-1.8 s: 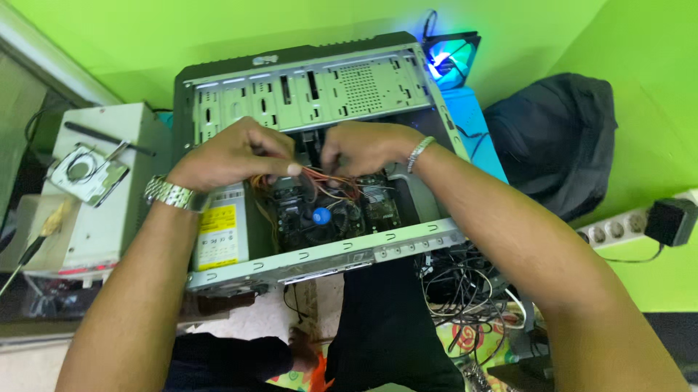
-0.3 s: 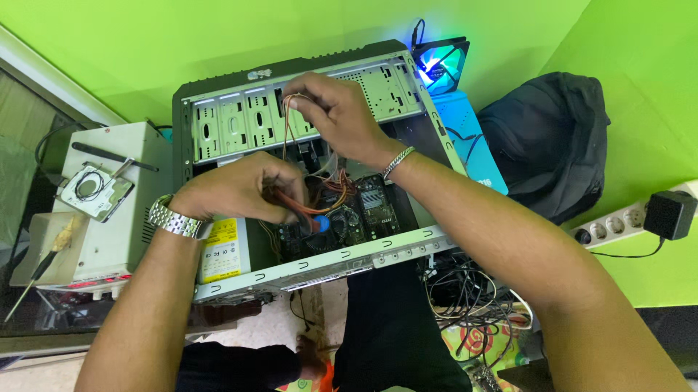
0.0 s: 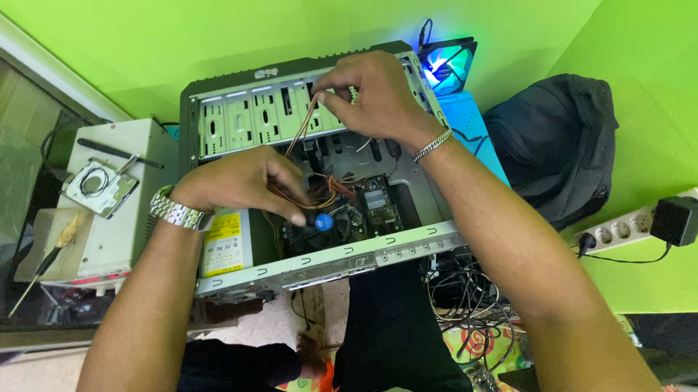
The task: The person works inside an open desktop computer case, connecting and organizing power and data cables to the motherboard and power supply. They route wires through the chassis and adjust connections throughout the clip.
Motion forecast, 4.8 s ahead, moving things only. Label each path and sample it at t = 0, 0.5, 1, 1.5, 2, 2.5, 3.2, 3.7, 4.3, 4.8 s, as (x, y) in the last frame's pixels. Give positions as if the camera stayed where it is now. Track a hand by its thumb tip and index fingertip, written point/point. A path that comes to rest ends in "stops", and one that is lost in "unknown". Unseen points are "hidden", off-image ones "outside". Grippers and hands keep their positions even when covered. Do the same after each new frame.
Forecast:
multicolored power cable bundle: (312, 203) (315, 209) (311, 194) (306, 159) (303, 154) (325, 156) (319, 159) (338, 159) (340, 165) (306, 164)
thin orange and white wires: (306, 120) (320, 160) (316, 126) (319, 115) (345, 119) stops
black twist tie: hidden hidden hidden hidden hidden hidden (444, 156) (443, 154) (461, 140) (325, 51)
left hand: (302, 225)/(306, 217) (297, 233)/(301, 228) (289, 212)/(299, 205) (290, 162)/(296, 158) (299, 160)/(301, 166) (301, 161)/(298, 166) (299, 166)/(293, 175) (321, 167)/(312, 173) (327, 167)/(321, 168) (323, 66)/(327, 57)
right hand: (315, 93)/(311, 93) (373, 169)/(368, 167) (338, 109)/(344, 115) (342, 75)/(346, 81) (318, 179)/(327, 176) (486, 101)/(502, 115) (479, 186)/(487, 186) (447, 195)/(441, 193) (461, 147)/(457, 153) (343, 52)/(338, 50)

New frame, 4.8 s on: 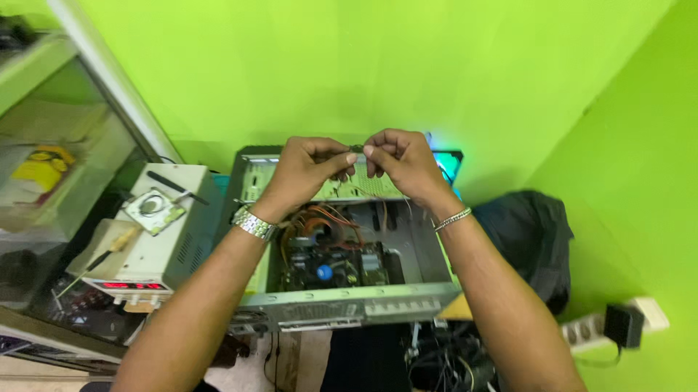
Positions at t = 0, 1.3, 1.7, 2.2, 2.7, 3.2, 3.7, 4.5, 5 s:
black twist tie: (357, 148) (347, 160) (339, 166) (340, 162) (341, 162) (342, 163) (346, 160) (334, 169) (297, 196)
left hand: (355, 158)/(358, 153) (339, 172)/(349, 167) (336, 168)/(342, 165) (335, 165)/(339, 163) (338, 167)/(344, 164) (337, 174)/(342, 171) (327, 156)/(333, 156) (329, 152)/(330, 148) (313, 219)/(315, 206)
right hand: (368, 151)/(365, 149) (345, 152)/(345, 161) (341, 167)/(340, 174) (342, 163)/(343, 165) (342, 155)/(340, 162) (346, 159)/(342, 165) (360, 162)/(359, 162) (339, 177)/(334, 176) (360, 172)/(350, 169)

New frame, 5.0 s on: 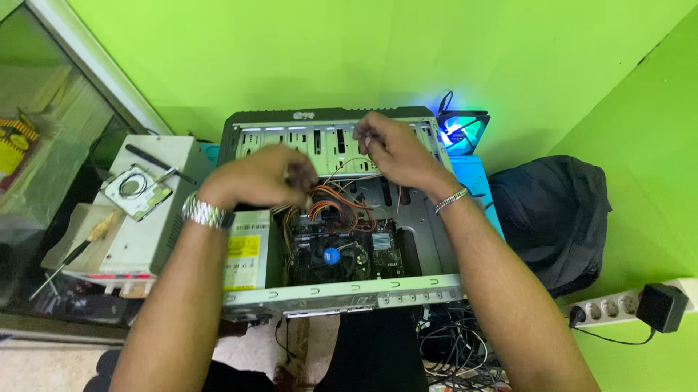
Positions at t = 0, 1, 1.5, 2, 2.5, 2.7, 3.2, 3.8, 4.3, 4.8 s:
multicolored power cable bundle: (333, 198) (335, 190) (329, 196) (334, 201) (338, 208) (336, 210) (341, 212) (335, 231) (338, 224) (339, 218)
thin orange and white wires: (356, 160) (356, 160) (356, 160) (356, 160) (357, 195) (359, 195) (368, 235) (354, 241) (372, 243) (342, 210)
left hand: (313, 202)/(315, 184) (322, 215)/(312, 200) (320, 225)/(330, 202) (324, 218)/(319, 208) (323, 225)/(320, 216) (324, 223)/(324, 222) (319, 221)/(325, 192) (323, 238)/(319, 230) (313, 231)/(319, 217) (321, 229)/(328, 209)
right hand: (368, 141)/(356, 139) (348, 202)/(360, 187) (341, 211)/(350, 195) (348, 215)/(364, 206) (372, 225)/(379, 213) (382, 214)/(391, 210) (382, 242)/(397, 242) (335, 219)/(356, 216) (359, 226)/(363, 218) (352, 199)/(357, 198)

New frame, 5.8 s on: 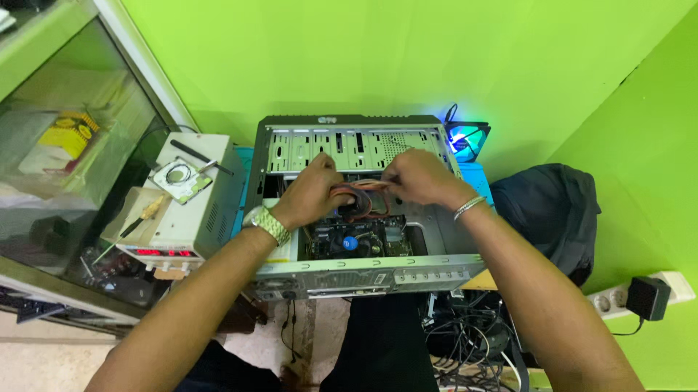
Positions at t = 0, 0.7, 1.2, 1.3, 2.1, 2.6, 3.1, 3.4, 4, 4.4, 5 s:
multicolored power cable bundle: (356, 189) (362, 182) (360, 179) (359, 177) (356, 181) (353, 176) (361, 178) (356, 178) stops
thin orange and white wires: (376, 183) (378, 174) (365, 173) hidden hidden hidden (376, 176) (389, 175) (372, 168) hidden hidden
left hand: (350, 201)/(340, 195) (353, 175)/(357, 194) (348, 173)/(346, 195) (346, 168)/(346, 190) (350, 173)/(346, 198) (346, 167)/(344, 188) (349, 168)/(349, 190) (350, 168)/(348, 189) (345, 168)/(346, 184) (346, 170)/(350, 185) (348, 177)/(358, 175)
right hand: (387, 192)/(390, 186) (399, 176)/(399, 173) (360, 187)/(369, 180) (365, 183)/(370, 175) (365, 182)/(363, 177) (368, 171)/(368, 162) (362, 216)/(368, 224) (356, 187)/(355, 197) (345, 191)/(343, 185) (354, 184)/(358, 189) (349, 181)/(350, 181)

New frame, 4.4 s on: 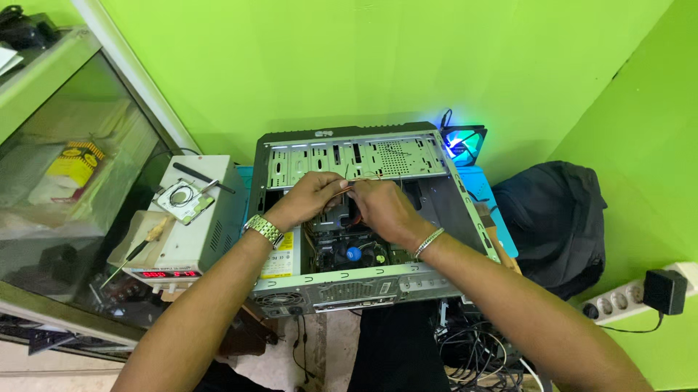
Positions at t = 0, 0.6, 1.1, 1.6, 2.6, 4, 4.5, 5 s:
left hand: (342, 182)/(348, 196) (345, 188)/(355, 186) (349, 195)/(352, 186) (351, 193)/(355, 185) (350, 197)/(356, 194) (354, 201)/(355, 195) stops
right hand: (351, 194)/(356, 200) (345, 192)/(347, 191) (352, 189)/(346, 188) (354, 187)/(344, 185) (358, 197)/(353, 197) (380, 189)/(366, 196) (356, 190)/(367, 198) (363, 185)/(360, 189)

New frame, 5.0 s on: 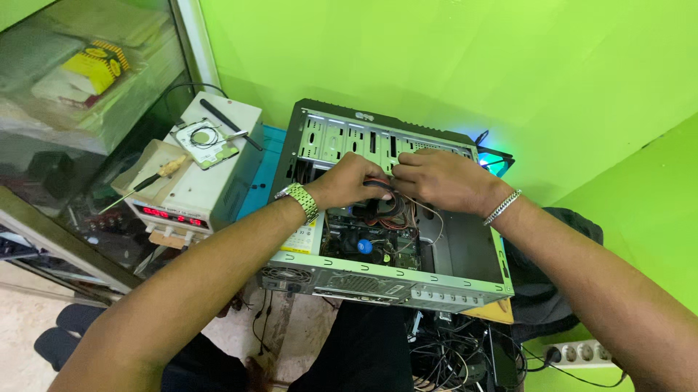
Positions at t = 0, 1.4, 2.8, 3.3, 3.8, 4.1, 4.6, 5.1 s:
multicolored power cable bundle: (384, 185) (382, 173) (388, 190) (417, 197) (420, 193) (415, 195) (407, 194) (407, 190)
thin orange and white wires: (434, 219) hidden (399, 191) (425, 182) (422, 182) (420, 190) (423, 185) (420, 182)
left hand: (390, 196)/(389, 186) (384, 182)/(387, 170) (396, 179)/(392, 182) (413, 193)/(409, 186) (424, 195)/(421, 186) (420, 199)/(420, 186) (416, 195)/(413, 187) (414, 193)/(409, 186)
right hand: (407, 180)/(401, 184) (386, 181)/(388, 177) (385, 207)/(383, 208) (423, 196)/(420, 185) (435, 188)/(432, 193) (416, 218)/(423, 217) (423, 211)/(423, 204) (436, 190)/(437, 206)

